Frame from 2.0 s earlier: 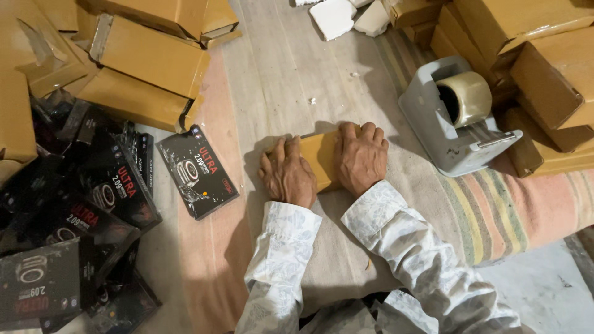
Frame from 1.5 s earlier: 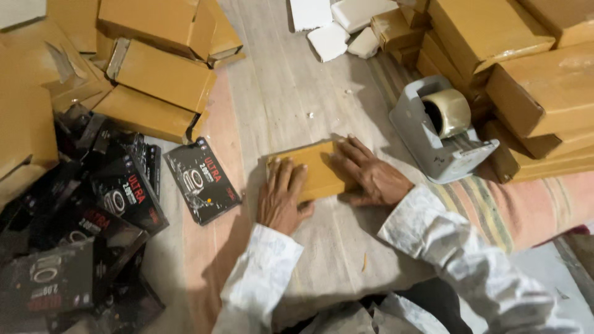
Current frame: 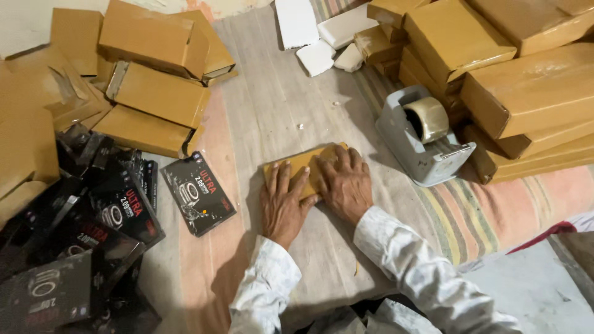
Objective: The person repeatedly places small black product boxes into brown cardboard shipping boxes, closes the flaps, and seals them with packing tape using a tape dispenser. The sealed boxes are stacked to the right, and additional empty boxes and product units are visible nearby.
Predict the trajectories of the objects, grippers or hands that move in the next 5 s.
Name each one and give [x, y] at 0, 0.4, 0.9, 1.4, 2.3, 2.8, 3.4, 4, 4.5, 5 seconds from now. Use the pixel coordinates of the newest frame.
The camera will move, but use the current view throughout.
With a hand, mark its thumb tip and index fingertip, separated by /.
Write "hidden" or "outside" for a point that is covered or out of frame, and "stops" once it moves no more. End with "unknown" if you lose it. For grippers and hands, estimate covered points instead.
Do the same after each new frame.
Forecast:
small sealed brown cardboard box: [307, 173] [301, 172] [308, 151] [327, 128] [444, 3] stops
black ULTRA product box: [198, 193] [198, 193] [198, 193] [198, 193] [198, 193] [194, 190] [299, 188] [305, 189] [339, 178] [339, 178]
small brown cardboard box with end flap: [144, 131] [144, 131] [144, 131] [144, 131] [144, 131] [144, 131] [147, 127] [263, 175] [265, 172] [276, 159]
left hand: [317, 197]/[306, 168] [277, 182]/[265, 166] [256, 176]/[251, 168] [264, 180]/[259, 170] [270, 182]/[267, 177] [226, 184]/[182, 181] [173, 146]/[176, 150] [268, 202]/[273, 208] [310, 204]/[305, 197] [292, 191]/[269, 135]
right hand: [320, 180]/[320, 155] [321, 198]/[324, 147] [332, 183]/[329, 129] [314, 170]/[322, 110] [352, 84]/[377, 66] [288, 192]/[286, 176] [313, 170]/[324, 148] [320, 171]/[332, 151] [376, 183]/[378, 172] [368, 200]/[367, 197]

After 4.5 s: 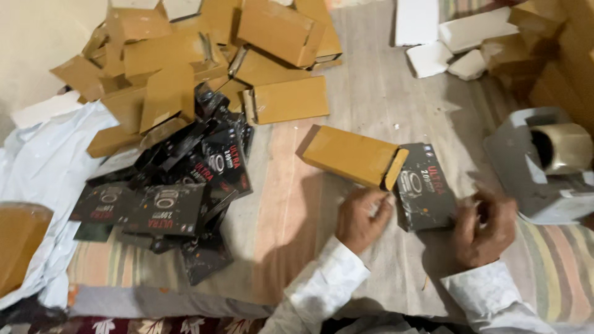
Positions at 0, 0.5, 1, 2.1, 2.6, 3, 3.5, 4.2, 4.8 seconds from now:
black ULTRA product box: [422, 186] [422, 186] [422, 186] [418, 185] [448, 178] [492, 126] [388, 178] [391, 183] [410, 182]
small brown cardboard box with end flap: [353, 158] [364, 150] [391, 194] [373, 204] [373, 206] [377, 207] [371, 206] [397, 197] [413, 198]
left hand: [390, 199]/[386, 191] [370, 184]/[362, 125] [395, 228]/[349, 179] [329, 192]/[355, 181] [326, 200]/[355, 186] [332, 189]/[346, 188] [332, 189]/[340, 181] [363, 182]/[348, 170] [374, 170]/[371, 154]
right hand: [469, 198]/[477, 187] [454, 213]/[453, 210] [420, 222]/[447, 186] [423, 153]/[438, 153] [467, 159]/[467, 158] [538, 148]/[541, 129] [420, 202]/[440, 146] [414, 200]/[439, 166] [462, 176]/[464, 161]

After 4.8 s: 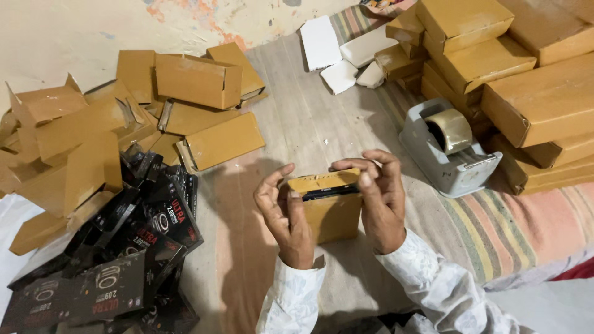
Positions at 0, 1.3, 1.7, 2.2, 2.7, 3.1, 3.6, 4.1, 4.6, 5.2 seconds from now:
small brown cardboard box with end flap: [327, 208] [323, 197] [358, 188] [351, 197] [348, 199] [348, 195] [349, 198] [351, 197] [346, 197] [333, 249]
left hand: [293, 192]/[287, 178] [365, 201]/[306, 183] [393, 195]/[398, 162] [450, 186]/[393, 161] [420, 186]/[390, 161] [444, 189]/[394, 163] [449, 190]/[398, 165] [451, 191]/[399, 167] [443, 193]/[397, 166] [356, 229]/[354, 200]
right hand: [361, 178]/[361, 165] [379, 185]/[334, 182] [469, 175]/[469, 172] [477, 156]/[486, 144] [465, 150]/[477, 136] [480, 156]/[484, 149] [485, 171]/[487, 171] [492, 167]/[494, 175] [468, 194]/[470, 199] [450, 224]/[444, 224]

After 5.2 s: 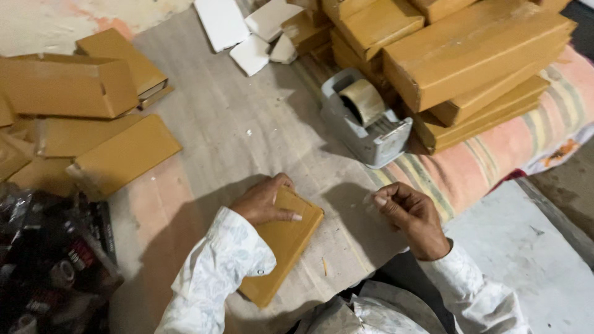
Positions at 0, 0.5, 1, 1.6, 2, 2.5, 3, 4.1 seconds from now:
small brown cardboard box with end flap: [278, 246] [272, 217] [286, 219] [287, 213] [243, 212] [244, 218] [245, 213] [253, 201]
left hand: [298, 220]/[292, 190] [280, 224]/[252, 226] [287, 223]/[275, 230] [283, 235]/[278, 207] [229, 218]/[199, 202] [212, 215]/[206, 209] [213, 211]/[197, 202] [273, 231]/[234, 174]
right hand: [383, 199]/[378, 199] [332, 220]/[333, 164] [300, 225]/[313, 162] [303, 225]/[311, 170] [281, 198]/[274, 180] [256, 198]/[259, 190] [255, 188]/[260, 184] [251, 198]/[248, 167]

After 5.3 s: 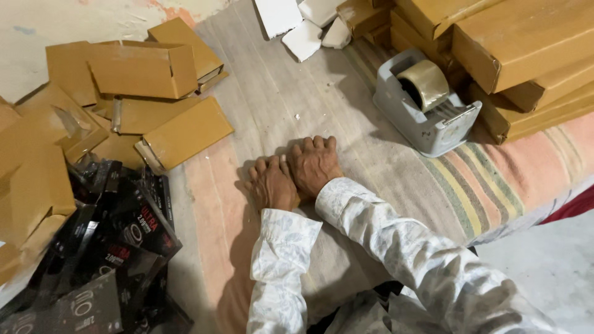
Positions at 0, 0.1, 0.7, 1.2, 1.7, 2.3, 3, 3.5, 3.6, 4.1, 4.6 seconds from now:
small brown cardboard box with end flap: [295, 178] [293, 175] [293, 174] [296, 174] [296, 175] [291, 160] [289, 155] [291, 168] [295, 165] [297, 164] [295, 169]
left hand: [283, 158]/[278, 161] [281, 156]/[278, 162] [281, 156]/[277, 160] [285, 162]/[275, 151] [314, 209]/[287, 173] [284, 153]/[267, 139] [303, 181]/[274, 152] [287, 192]/[274, 181] [293, 179]/[270, 161] [286, 157]/[273, 157] [276, 159]/[268, 156]
right hand: [288, 159]/[299, 152] [287, 161]/[299, 153] [286, 157]/[299, 152] [290, 164]/[298, 146] [312, 205]/[301, 165] [292, 148]/[300, 123] [301, 178]/[296, 136] [312, 171]/[314, 145] [300, 172]/[310, 140] [305, 146]/[317, 127] [301, 147]/[314, 134]

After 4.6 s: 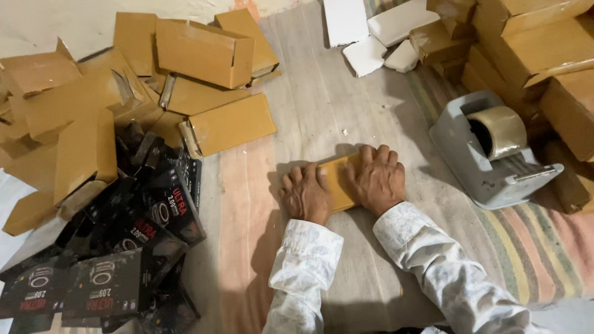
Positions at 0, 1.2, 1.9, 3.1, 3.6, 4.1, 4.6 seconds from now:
small brown cardboard box with end flap: [340, 184] [334, 178] [332, 181] outside outside stops
left hand: [323, 169]/[315, 164] [337, 189]/[322, 161] [322, 217]/[317, 189] [293, 195]/[289, 192] [289, 199]/[286, 198] [258, 141]/[243, 100] [259, 134]/[252, 117]
right hand: [352, 162]/[368, 151] [339, 195]/[341, 157] [367, 204]/[364, 170] outside [401, 202]/[390, 185] [335, 215]/[332, 206] [342, 207]/[339, 196]

